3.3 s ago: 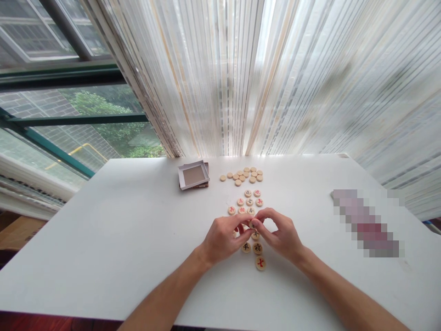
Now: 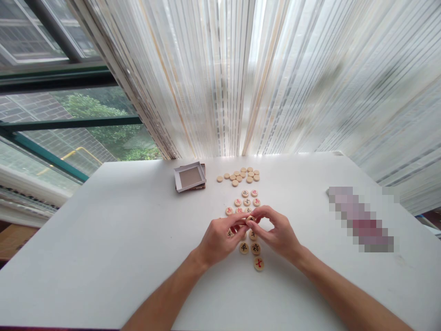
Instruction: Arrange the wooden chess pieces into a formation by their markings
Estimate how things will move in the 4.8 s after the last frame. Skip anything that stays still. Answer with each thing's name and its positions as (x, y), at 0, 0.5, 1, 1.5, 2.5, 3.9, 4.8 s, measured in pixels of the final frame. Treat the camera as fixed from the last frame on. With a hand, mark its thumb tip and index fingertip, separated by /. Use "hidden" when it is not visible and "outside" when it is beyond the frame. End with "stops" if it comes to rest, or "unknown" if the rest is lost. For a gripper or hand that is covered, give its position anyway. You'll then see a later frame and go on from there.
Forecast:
round wooden chess piece with black character: (249, 220) (249, 218) (262, 203) (266, 201) (260, 210) stops
left hand: (247, 229)/(251, 214) (246, 228)/(250, 212) (225, 206)/(226, 198) (217, 196)/(217, 196) (218, 196)/(218, 197) (217, 197)/(218, 198) (218, 196)/(219, 194)
right hand: (251, 222)/(252, 217) (252, 224)/(249, 216) (266, 205)/(261, 199) (267, 202)/(265, 199) (261, 212)/(260, 212) (261, 210)/(265, 211) (267, 195)/(266, 194)

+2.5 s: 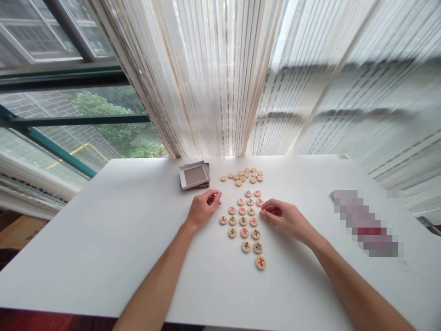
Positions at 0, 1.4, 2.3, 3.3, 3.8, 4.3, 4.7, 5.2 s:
round wooden chess piece with black character: (223, 178) (223, 178) (223, 178) (242, 184) (253, 211) stops
left hand: (222, 195)/(222, 197) (221, 196)/(222, 197) (222, 195)/(223, 193) (240, 193)/(239, 188) (253, 217)/(254, 211) (251, 218)/(255, 211) stops
right hand: (264, 213)/(263, 213) (264, 211)/(268, 212) (271, 196)/(269, 195) (271, 197)/(267, 195) (259, 219)/(252, 213) (260, 218)/(253, 211) stops

